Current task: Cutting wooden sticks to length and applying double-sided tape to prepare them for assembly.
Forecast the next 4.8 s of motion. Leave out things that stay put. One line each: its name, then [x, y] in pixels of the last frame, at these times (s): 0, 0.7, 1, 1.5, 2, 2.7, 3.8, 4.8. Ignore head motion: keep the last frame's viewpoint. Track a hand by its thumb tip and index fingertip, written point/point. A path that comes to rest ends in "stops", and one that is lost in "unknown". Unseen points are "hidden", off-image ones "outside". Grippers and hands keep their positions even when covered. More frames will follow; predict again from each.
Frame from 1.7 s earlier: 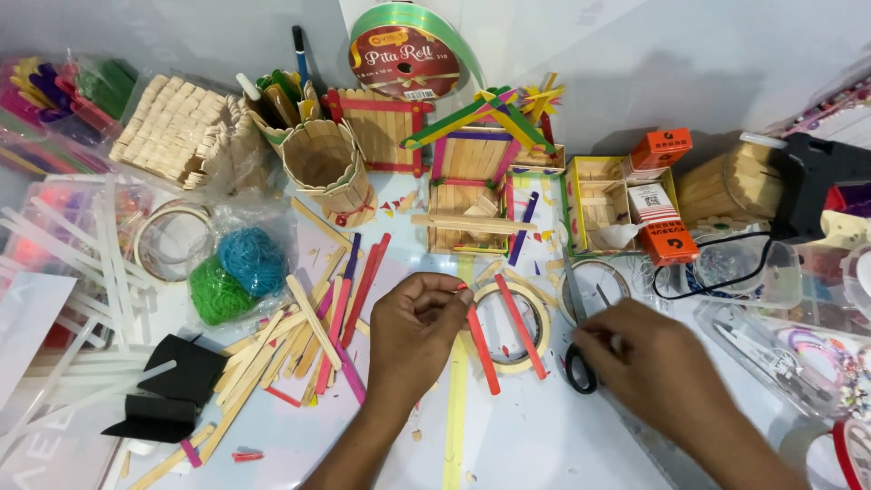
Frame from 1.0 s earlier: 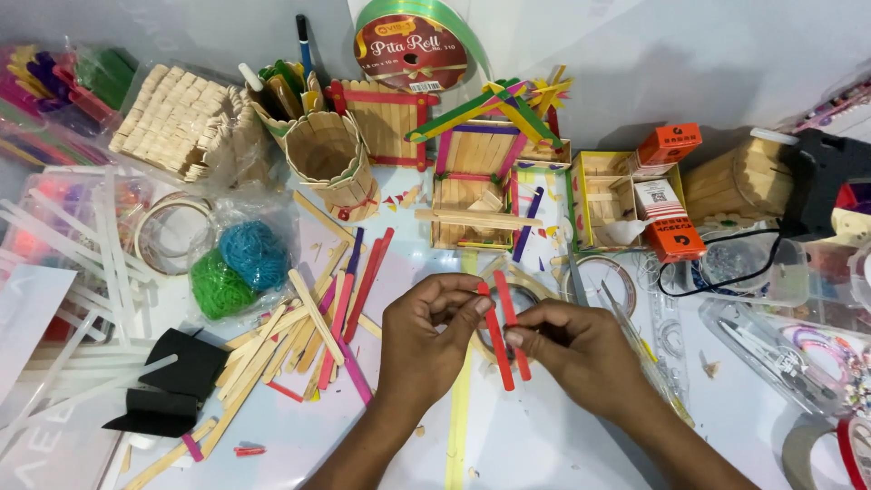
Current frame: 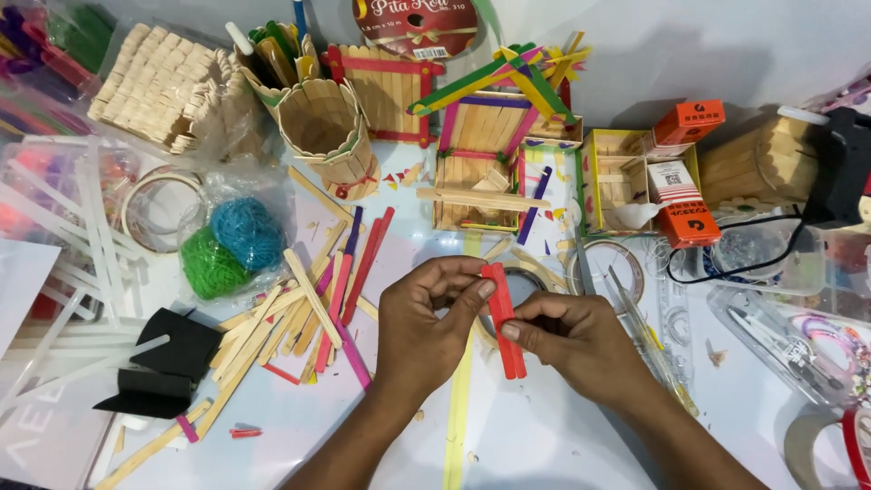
red craft stick: [499, 321] [503, 322] [502, 320] [501, 319] [499, 319] [483, 298] [485, 289] [477, 302]
red craft stick: [510, 320] [514, 318] [514, 318] [512, 317] [510, 318] [491, 296] [490, 287] [468, 302]
left hand: [491, 284]/[486, 269] [510, 300]/[509, 305] [509, 299]/[505, 305] [505, 297]/[507, 291] [511, 303]/[508, 301] [486, 281]/[484, 289] [499, 292]/[494, 291] [469, 274]/[465, 286]

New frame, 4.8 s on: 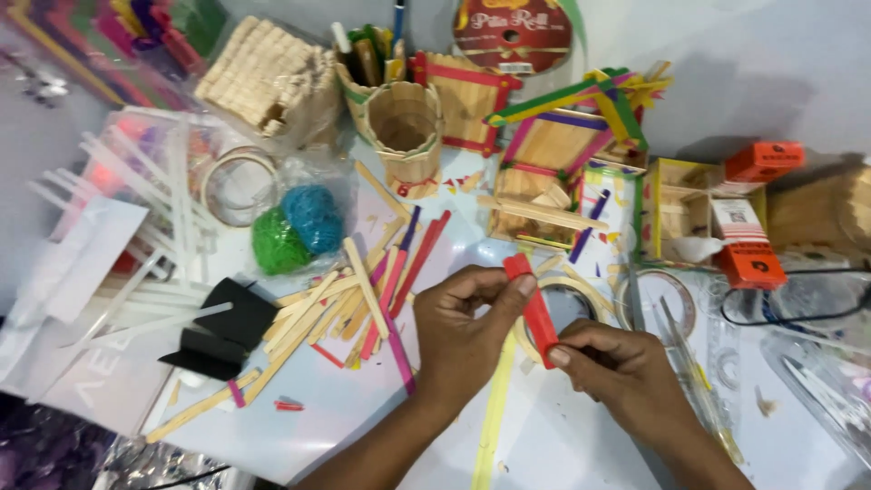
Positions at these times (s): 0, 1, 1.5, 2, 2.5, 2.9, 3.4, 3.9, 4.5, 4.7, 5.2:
red craft stick: [531, 312] [350, 243] [350, 244] [380, 250] [421, 260] [425, 264] [429, 267] [433, 269] [451, 278] stops
red craft stick: [539, 309] [455, 258] stops
pink craft stick: [385, 301] [385, 301] [413, 268] [444, 233] [442, 249] [438, 252] [443, 256] [446, 259] [466, 272] stops
left hand: [532, 283]/[526, 294] [326, 200]/[320, 185] [324, 200]/[320, 184] [360, 211]/[353, 200] [408, 224]/[400, 215] [410, 226]/[402, 217] [418, 228]/[407, 218] [421, 233]/[414, 222] [442, 241]/[436, 236] stops
right hand: [551, 356]/[550, 362] [408, 263]/[401, 271] [405, 249]/[410, 256] [485, 274]/[476, 265] [468, 302]/[458, 295] [462, 302]/[452, 298] [464, 304]/[457, 307] [464, 309]/[458, 311] [466, 301]/[469, 311] stops

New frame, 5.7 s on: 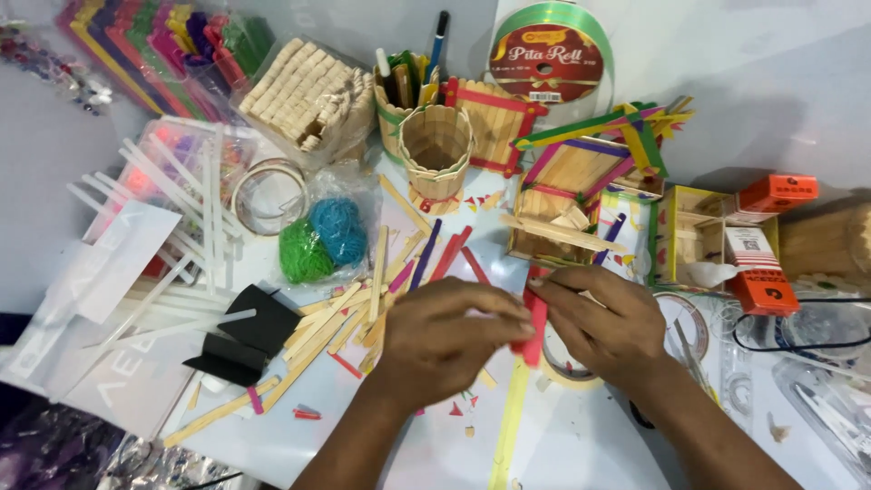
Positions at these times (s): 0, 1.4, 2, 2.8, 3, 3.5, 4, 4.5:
red craft stick: [527, 313] [557, 336] [513, 295] [515, 306] [515, 307] [530, 306] [541, 321] [486, 285]
pink craft stick: [539, 317] [571, 340] [524, 291] [525, 299] [525, 301] [542, 303] [554, 321] [499, 281]
left hand: [521, 324]/[533, 334] [558, 350]/[562, 348] [515, 283]/[502, 291] [515, 284]/[502, 286] [516, 285]/[503, 285] [549, 309]/[541, 312] [560, 324]/[549, 325] [502, 286]/[494, 297]
right hand: [546, 298]/[535, 288] [580, 303]/[570, 293] [549, 334]/[547, 340] [543, 341]/[541, 350] [544, 343]/[544, 354] [550, 344]/[549, 357] [565, 349]/[558, 351] [574, 385]/[574, 376]

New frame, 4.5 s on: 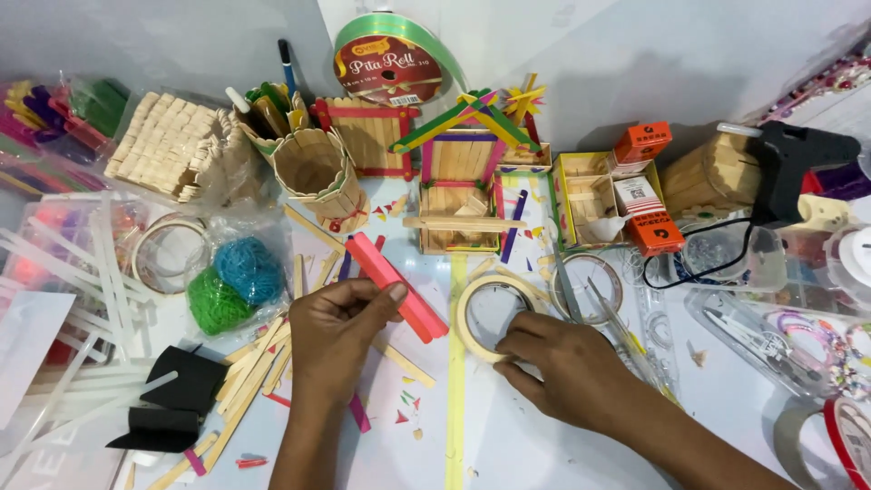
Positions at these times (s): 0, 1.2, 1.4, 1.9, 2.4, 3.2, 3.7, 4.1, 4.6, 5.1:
red craft stick: [391, 291] [477, 367] [474, 375] [455, 375] [458, 368] [473, 363] [474, 364] [479, 364] [488, 364] [490, 364]
pink craft stick: [401, 284] [488, 369] [484, 369] [478, 369] [476, 366] [480, 360] [481, 360] [487, 360] [496, 360] [497, 360]
cream double-sided tape roll: [499, 317] [583, 309] stops
left hand: [405, 288]/[401, 300] [485, 364]/[459, 380] [479, 370]/[493, 339] [467, 390]/[471, 342] [472, 403]/[464, 324] [484, 399]/[475, 321] [486, 401]/[476, 323] [499, 398]/[478, 325] [505, 401]/[481, 324] [508, 399]/[481, 326]
right hand: [502, 364]/[501, 355] [509, 388]/[505, 357] [497, 395]/[490, 365] [491, 405]/[480, 375] [486, 408]/[477, 352] [487, 407]/[480, 347] [485, 408]/[480, 348] [491, 400]/[481, 356] [503, 395]/[487, 364] [498, 398]/[488, 365]

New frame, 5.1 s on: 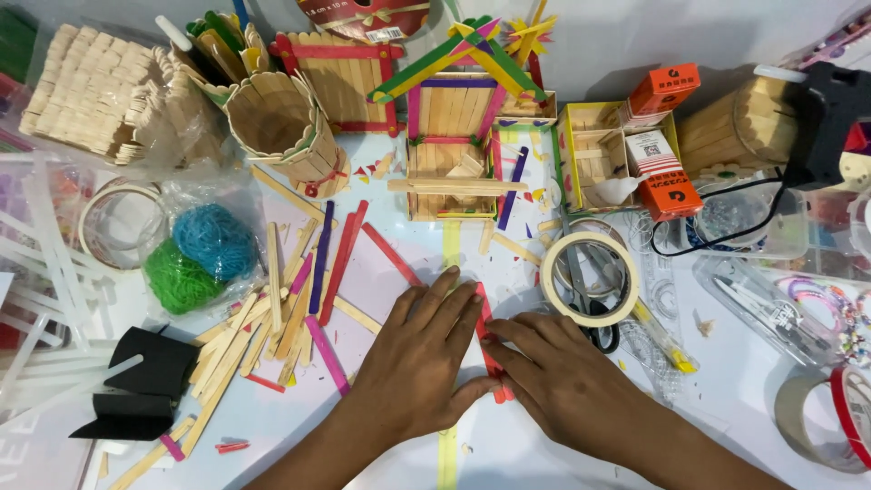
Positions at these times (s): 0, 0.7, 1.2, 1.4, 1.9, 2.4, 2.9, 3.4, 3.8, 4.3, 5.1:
cream double-sided tape roll: [589, 279] [589, 279] [590, 279] [591, 277] [607, 272] [628, 326] [600, 346] [578, 375] [563, 435] [538, 423] [536, 423]
left hand: [507, 380]/[479, 300] [508, 383]/[485, 289] [461, 320]/[456, 273] [436, 302]/[437, 272] [433, 300]/[446, 299] [499, 329]/[500, 311] [541, 316]/[537, 313] [500, 281]/[493, 297] [476, 278]/[472, 294] [458, 276]/[444, 300] [460, 282]/[444, 302]
right hand: [496, 378]/[485, 343] [495, 378]/[483, 339] [574, 334]/[578, 303] [577, 333]/[576, 310] [588, 334]/[600, 318] [621, 373]/[626, 350] [589, 381]/[584, 356] [585, 406]/[591, 355] outside/[559, 406] [548, 466]/[539, 403] [545, 464]/[538, 397]

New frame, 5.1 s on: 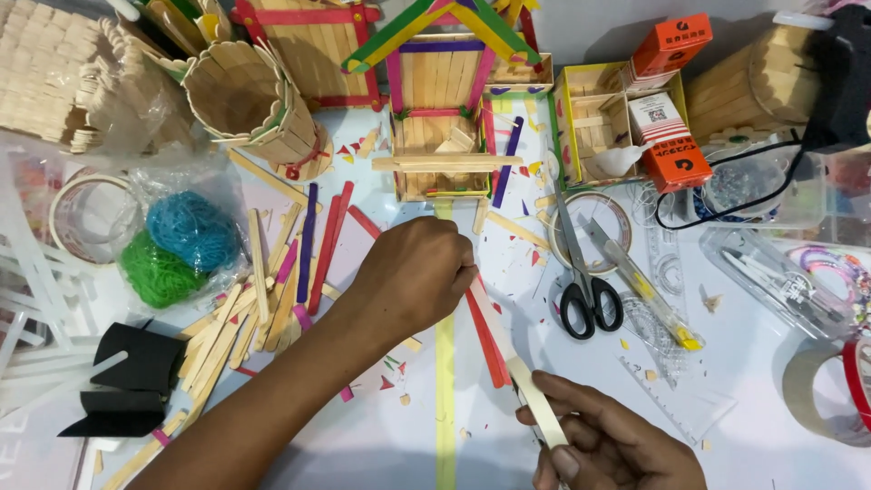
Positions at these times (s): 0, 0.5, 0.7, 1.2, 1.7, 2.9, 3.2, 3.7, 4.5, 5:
red craft stick: [485, 335] [485, 335] [485, 335] [485, 335] [485, 335] [487, 335] [489, 335] [507, 349] [509, 339] [546, 371]
pink craft stick: [495, 332] [495, 332] [495, 332] [495, 332] [495, 332] [497, 333] [499, 332] [516, 344] [516, 331] [555, 365]
cream double-sided tape roll: [539, 411] [537, 419] [534, 420] [532, 425] [539, 438] [573, 425] [569, 432] [612, 408] [631, 404] [628, 379]
left hand: [457, 266]/[441, 288] [466, 268]/[456, 279] [468, 271]/[459, 277] [461, 268]/[460, 277] [458, 268]/[459, 283] [480, 379]/[481, 279] [480, 364]/[482, 278] [494, 342]/[523, 288] [454, 298]/[471, 271] [566, 397]/[584, 330]
right hand: [548, 453]/[541, 385] [551, 457]/[538, 387] [545, 454]/[534, 390] [546, 450]/[530, 390] [547, 444]/[528, 395] [581, 451]/[566, 380] [573, 479]/[558, 396] [605, 432]/[571, 374] [612, 420]/[580, 376] [601, 390]/[563, 353]

